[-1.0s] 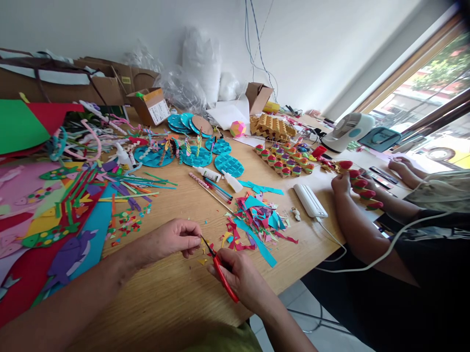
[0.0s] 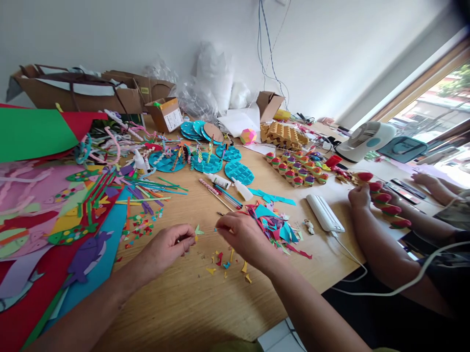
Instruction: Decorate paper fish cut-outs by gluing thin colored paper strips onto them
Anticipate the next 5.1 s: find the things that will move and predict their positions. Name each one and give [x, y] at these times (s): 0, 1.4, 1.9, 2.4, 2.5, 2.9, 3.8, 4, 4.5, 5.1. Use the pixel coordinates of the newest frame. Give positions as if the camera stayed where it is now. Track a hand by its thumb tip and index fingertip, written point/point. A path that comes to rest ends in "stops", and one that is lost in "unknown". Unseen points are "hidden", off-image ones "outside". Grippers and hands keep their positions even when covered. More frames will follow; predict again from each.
light green paper fish with colored dots: [201, 232] [184, 241] stops
left hand: [196, 239]/[193, 248] [166, 252]/[177, 255] stops
right hand: [222, 228]/[218, 230] [196, 232]/[194, 235] stops

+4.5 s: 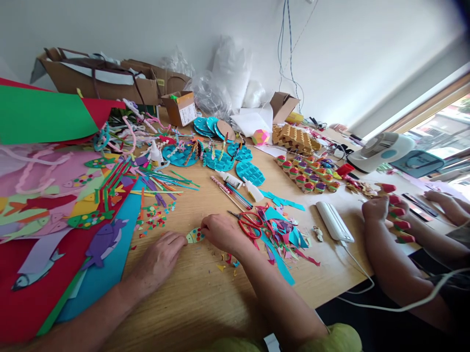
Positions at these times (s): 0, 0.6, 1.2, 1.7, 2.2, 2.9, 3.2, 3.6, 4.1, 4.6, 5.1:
light green paper fish with colored dots: [195, 236] [195, 236] [195, 236] [196, 235] [197, 234] [201, 224] [193, 222] [192, 212] [197, 212] [197, 212] [193, 215]
left hand: [178, 244]/[187, 249] [178, 244]/[187, 249] [178, 244]/[187, 250] [173, 237]/[178, 229] [180, 241]/[182, 230] [183, 218]/[187, 213] [186, 217]/[187, 213] [190, 205]/[188, 209] [197, 206]/[194, 206] [197, 206]/[194, 208] [191, 209]/[187, 214]
right hand: [206, 229]/[204, 232] [207, 227]/[204, 230] [207, 228]/[204, 231] [216, 224]/[207, 222] [214, 226]/[209, 229] [215, 221]/[203, 222] [215, 222]/[206, 219] [207, 222]/[202, 215] [204, 216]/[203, 217] [204, 217]/[203, 219] [203, 221]/[202, 221]

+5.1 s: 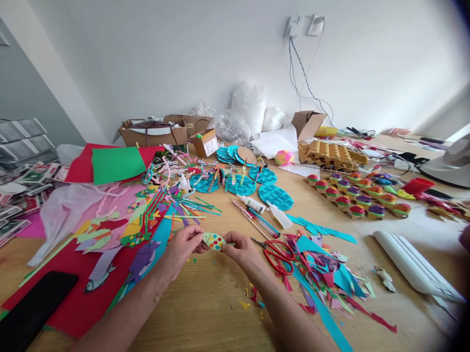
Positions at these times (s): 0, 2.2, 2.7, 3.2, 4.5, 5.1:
light green paper fish with colored dots: [213, 241] hidden [132, 204] stops
right hand: [222, 247]/[221, 247] [224, 246]/[223, 248] [225, 245]/[223, 249] [225, 244]/[224, 248] [226, 258]/[226, 262] [255, 231]/[249, 230]

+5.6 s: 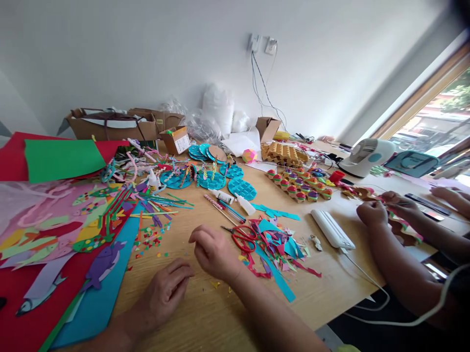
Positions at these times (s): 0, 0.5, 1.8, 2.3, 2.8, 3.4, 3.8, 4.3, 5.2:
small purple paper fish: [102, 263] [102, 263] [102, 263] [102, 263] [102, 263] [111, 254] [106, 257] [105, 260] [178, 254]
left hand: [184, 277]/[197, 278] [183, 281]/[192, 287] [183, 288]/[179, 303] [187, 287]/[182, 305] [188, 297]/[183, 313] [114, 254]/[120, 246] [108, 257]/[105, 252] [105, 258]/[104, 254] [175, 250]/[171, 247]
right hand: [202, 246]/[190, 247] [195, 263]/[189, 269] [187, 261]/[186, 270] [189, 260]/[190, 270] [185, 266]/[185, 276] [185, 265]/[180, 271] [185, 266]/[182, 274] [185, 266]/[182, 275] [190, 259]/[188, 259]

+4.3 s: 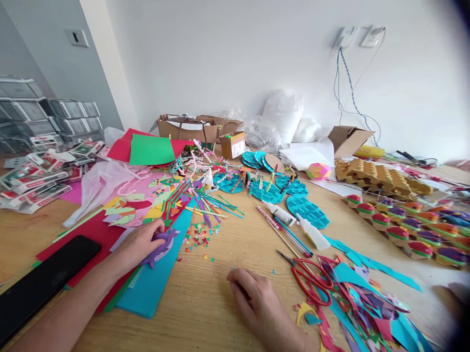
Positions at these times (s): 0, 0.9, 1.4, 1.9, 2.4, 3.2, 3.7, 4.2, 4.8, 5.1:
small purple paper fish: [162, 241] [230, 266] [240, 276] [244, 278] [251, 282] [251, 282] [241, 278] [238, 278] stops
white glue bottle with printed label: [283, 215] [283, 215] [283, 215] [280, 213] [281, 229] [278, 316] [274, 251] [256, 262] [251, 263] [251, 264]
left hand: [162, 240]/[162, 235] [229, 260]/[224, 254] [225, 283]/[236, 290] [219, 283]/[234, 293] [242, 307]/[249, 283] [264, 289]/[270, 284] [218, 294]/[233, 303] [224, 295]/[232, 287] [224, 296]/[234, 290] [224, 297]/[235, 291]
right hand: [233, 282]/[229, 292] [241, 276]/[240, 276] [252, 272]/[247, 271] [284, 216]/[287, 213] [286, 246]/[282, 235] [279, 319]/[267, 294] [262, 260]/[263, 257] [245, 271]/[250, 267] [240, 272]/[247, 269] [240, 272]/[247, 270]

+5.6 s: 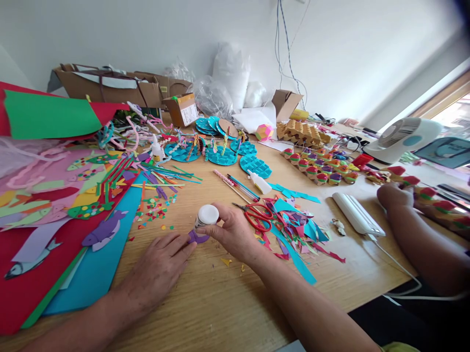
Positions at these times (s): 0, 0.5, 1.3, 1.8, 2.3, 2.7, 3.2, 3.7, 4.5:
right hand: [195, 228]/[201, 226] [193, 228]/[200, 224] [197, 232]/[200, 221] [194, 230]/[200, 221] [192, 229]/[200, 223] [191, 228]/[199, 224] [195, 229]/[199, 220] [193, 228]/[197, 218] [193, 233]/[198, 222]

